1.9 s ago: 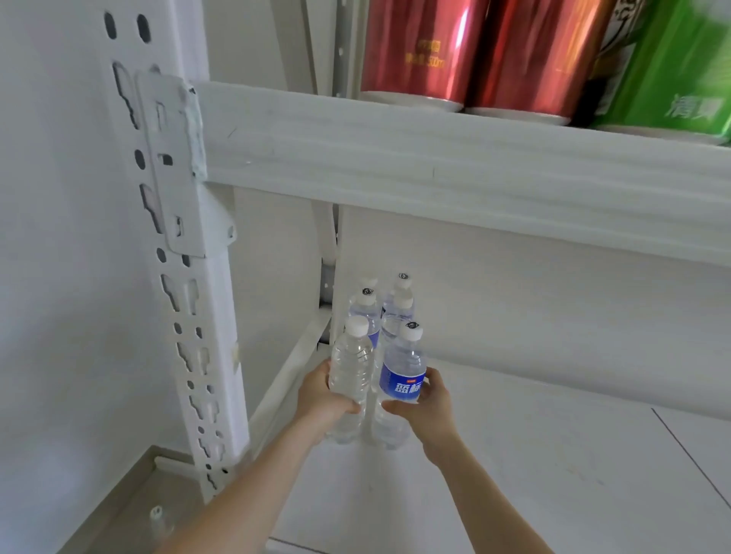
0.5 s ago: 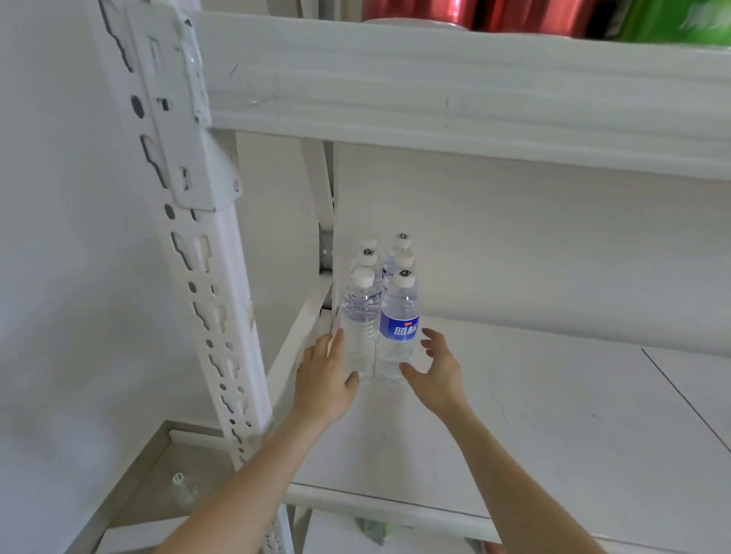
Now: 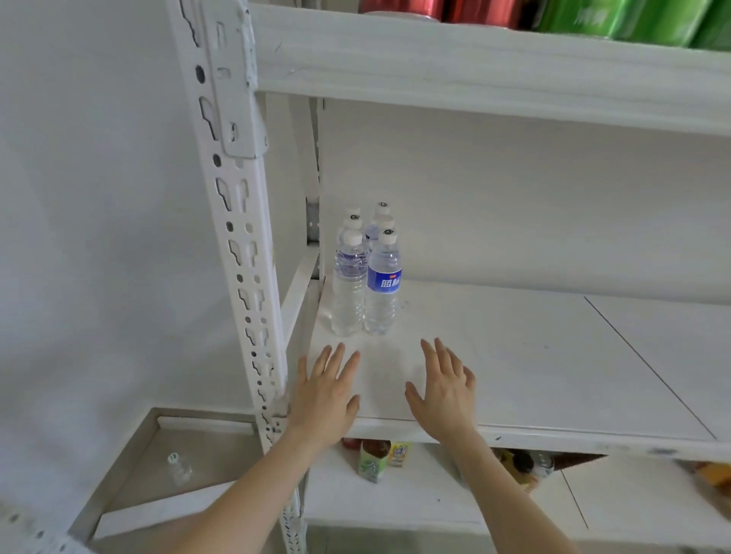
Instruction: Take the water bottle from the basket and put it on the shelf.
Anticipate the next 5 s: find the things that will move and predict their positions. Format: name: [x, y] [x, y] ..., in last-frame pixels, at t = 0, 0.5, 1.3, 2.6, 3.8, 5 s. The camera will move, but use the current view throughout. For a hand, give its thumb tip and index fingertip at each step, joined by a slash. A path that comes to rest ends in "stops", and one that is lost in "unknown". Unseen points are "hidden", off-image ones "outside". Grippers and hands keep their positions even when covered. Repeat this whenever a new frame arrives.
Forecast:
left hand: [356, 397]/[354, 353] [374, 497]/[364, 442] outside outside outside outside
right hand: [407, 379]/[426, 341] [442, 474]/[455, 421] outside outside outside outside

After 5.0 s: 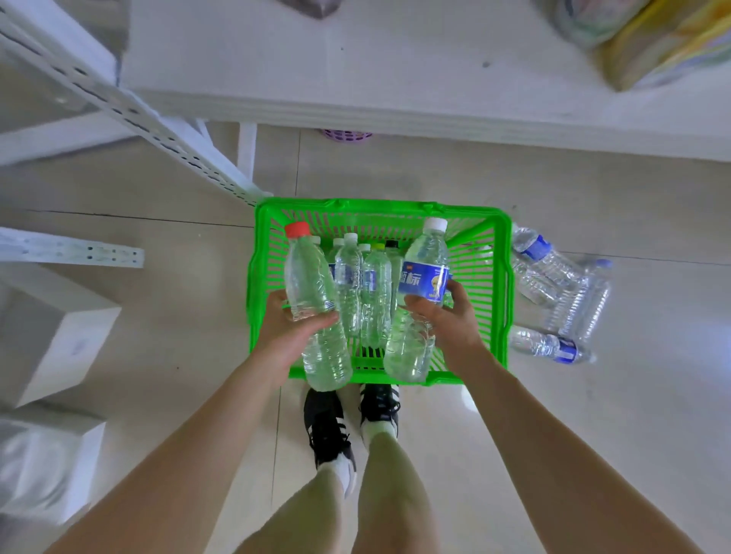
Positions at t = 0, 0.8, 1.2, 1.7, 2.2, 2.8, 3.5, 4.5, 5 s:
clear bottle with red cap: [315, 308] outside hidden hidden hidden hidden hidden hidden hidden
bottle with blue and yellow label: [418, 302] outside hidden hidden hidden hidden hidden hidden hidden

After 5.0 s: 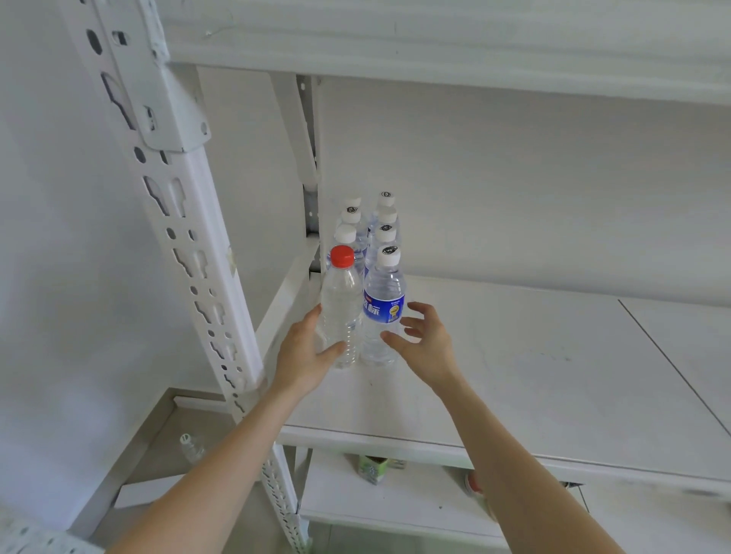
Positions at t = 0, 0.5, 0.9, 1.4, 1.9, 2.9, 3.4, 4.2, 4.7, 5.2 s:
left hand: [347, 343]/[323, 307] [356, 441]/[340, 393] outside/[357, 498] outside outside outside outside outside outside outside
right hand: [383, 334]/[408, 306] [420, 438]/[434, 388] outside/[472, 517] outside outside outside outside outside outside outside

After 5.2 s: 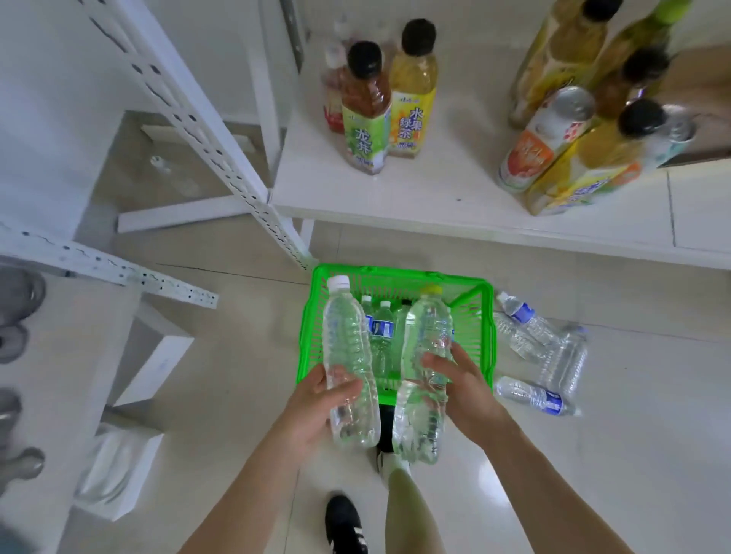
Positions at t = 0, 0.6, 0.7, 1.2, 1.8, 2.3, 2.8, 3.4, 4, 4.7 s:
clear bottle with white cap: [349, 362] [202, 497] outside hidden hidden hidden hidden hidden hidden hidden
clear bottle with green cap: [424, 375] [505, 509] outside hidden hidden hidden hidden hidden hidden hidden
left hand: [366, 390]/[354, 378] outside/[252, 463] outside/[188, 514] unknown
right hand: [424, 367]/[423, 347] [518, 525]/[502, 412] outside/[570, 464] unknown

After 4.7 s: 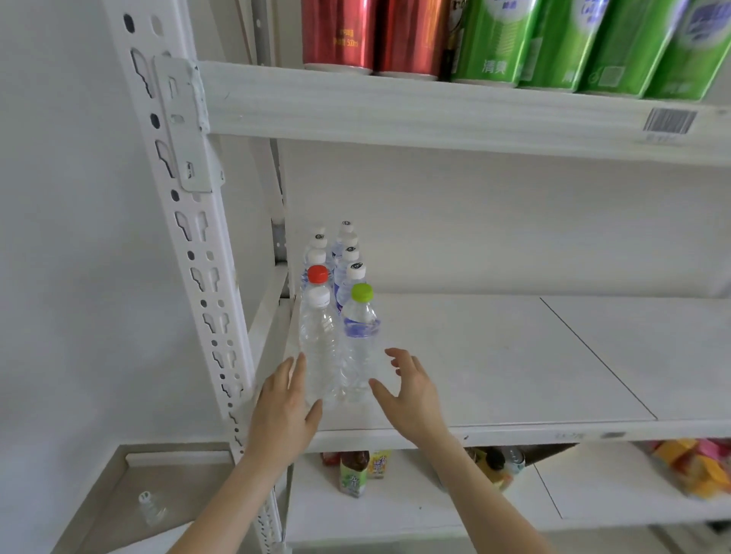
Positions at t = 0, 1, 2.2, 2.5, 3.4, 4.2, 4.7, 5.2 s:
left hand: [319, 409]/[301, 361] outside outside outside outside outside outside outside
right hand: [371, 379]/[387, 350] outside outside outside outside outside outside outside

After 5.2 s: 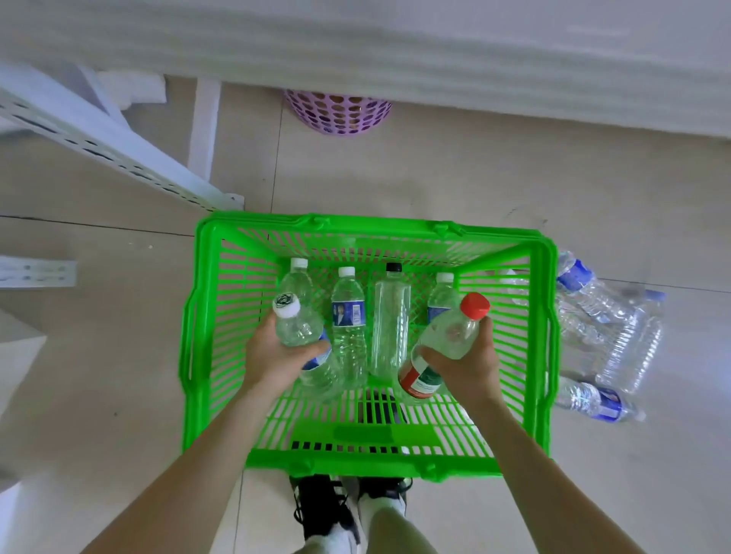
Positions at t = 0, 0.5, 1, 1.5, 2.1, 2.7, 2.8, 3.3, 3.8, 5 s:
blue-label water bottle: [308, 347] [290, 397] hidden hidden hidden hidden hidden hidden hidden hidden
red-label bottle with red cap: [440, 350] [501, 370] outside hidden hidden hidden hidden hidden hidden hidden
left hand: [333, 344]/[300, 315] [329, 387]/[273, 335] unknown
right hand: [419, 352]/[456, 318] [474, 363]/[534, 316] outside unknown

